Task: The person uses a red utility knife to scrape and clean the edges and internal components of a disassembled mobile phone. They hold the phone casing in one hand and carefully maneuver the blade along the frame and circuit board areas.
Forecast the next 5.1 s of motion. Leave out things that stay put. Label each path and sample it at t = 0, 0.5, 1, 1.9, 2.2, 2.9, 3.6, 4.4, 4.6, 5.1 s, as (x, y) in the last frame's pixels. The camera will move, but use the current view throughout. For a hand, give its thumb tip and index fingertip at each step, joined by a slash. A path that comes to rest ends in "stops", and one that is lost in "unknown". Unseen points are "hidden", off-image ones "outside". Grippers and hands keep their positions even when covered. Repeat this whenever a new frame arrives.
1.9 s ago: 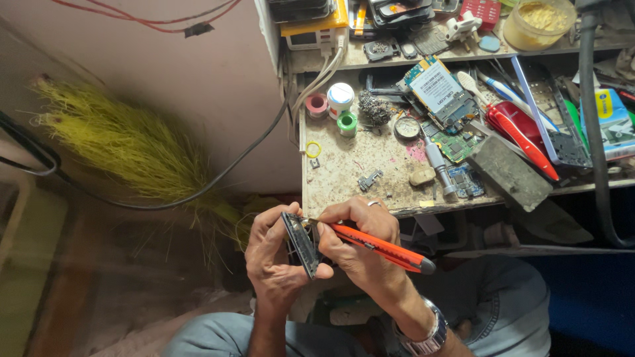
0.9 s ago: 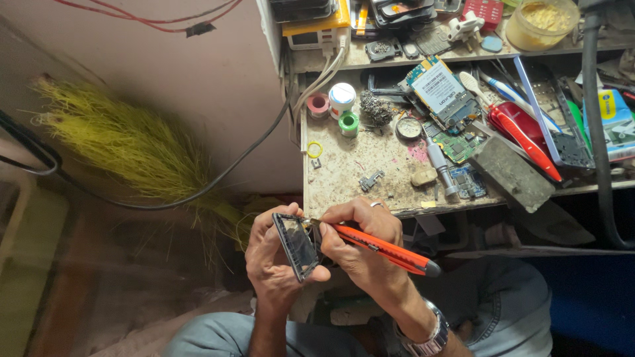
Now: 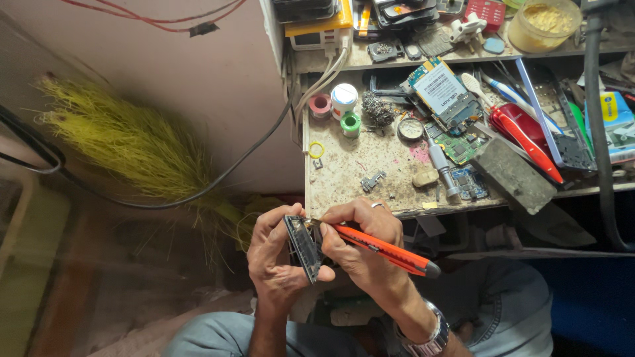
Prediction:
red utility knife: (380, 247) (379, 247) (378, 248) (407, 261) (410, 256) (388, 266) (386, 264) stops
left hand: (335, 274)/(298, 214) (334, 273)/(297, 213) (336, 273)/(298, 213) (340, 277)/(301, 208) (336, 277)/(296, 209) (334, 283)/(281, 203) stops
right hand: (323, 228)/(331, 221) (325, 229)/(331, 221) (325, 229)/(331, 220) (351, 229)/(362, 219) (356, 231)/(363, 216) (337, 240)/(342, 228) (333, 240)/(339, 231) stops

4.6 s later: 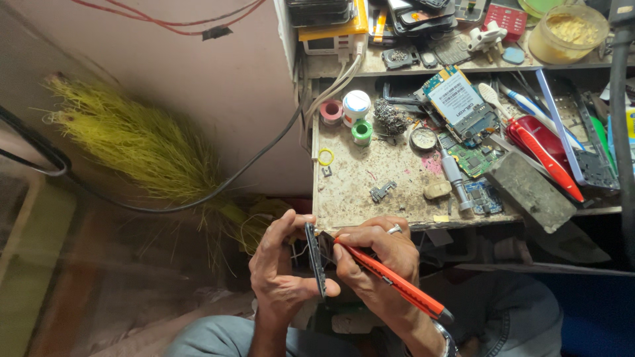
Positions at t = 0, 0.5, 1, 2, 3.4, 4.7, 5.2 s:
red utility knife: (391, 279) (390, 279) (389, 277) (392, 277) (573, 178) (486, 106) (495, 132)
black phone front frame: (316, 260) (315, 260) (316, 260) (315, 262) (353, 167) (346, 177) (345, 180)
left hand: (338, 295)/(288, 212) (336, 296)/(287, 213) (336, 296)/(288, 213) (334, 294)/(286, 214) (355, 174)/(365, 166) (351, 181)/(324, 151) (448, 151)/(453, 68)
right hand: (337, 249)/(346, 240) (336, 249)/(345, 240) (337, 248)/(344, 241) (338, 246)/(345, 239) (541, 172)/(530, 163) (479, 123)/(505, 64) (484, 150)/(491, 74)

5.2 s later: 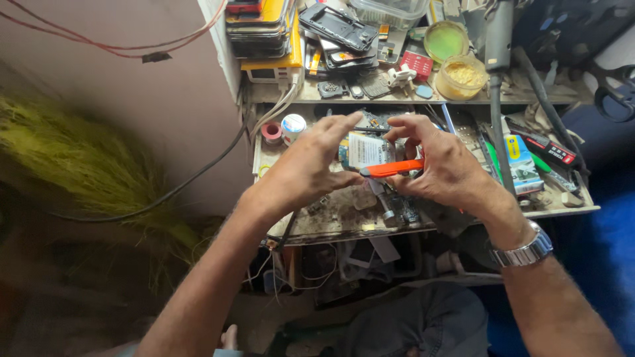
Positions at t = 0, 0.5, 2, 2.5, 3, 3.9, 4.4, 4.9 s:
red utility knife: (399, 167) (430, 183) (329, 194) (307, 195) (388, 191) (351, 263) (346, 262) (343, 266)
phone circuit board with white label: (367, 151) (311, 171) (282, 236) (282, 233) (284, 232) (286, 228) (284, 230) (282, 231)
left hand: (360, 183)/(360, 113) (317, 205)/(277, 157) (270, 276)/(200, 238) (276, 263)/(223, 205) (268, 254)/(219, 198) (240, 254)/(246, 237) (232, 259)/(243, 241) (241, 256)/(238, 245)
right hand: (393, 182)/(391, 119) (393, 185)/(406, 141) (309, 222)/(301, 209) (299, 217)/(304, 210) (359, 194)/(336, 202) (311, 258)/(315, 236) (305, 255)/(310, 235) (300, 257)/(307, 237)

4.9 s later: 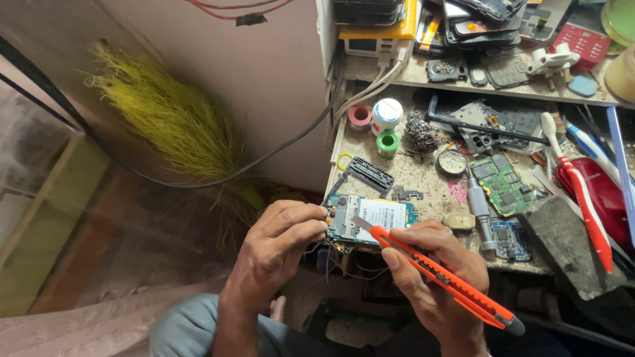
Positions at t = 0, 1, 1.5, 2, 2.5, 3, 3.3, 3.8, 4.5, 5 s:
red utility knife: (440, 278) (416, 284) (391, 299) (385, 301) stops
right hand: (387, 253)/(399, 233) (365, 256)/(372, 243) (353, 260)/(351, 246) (348, 258)/(344, 242) stops

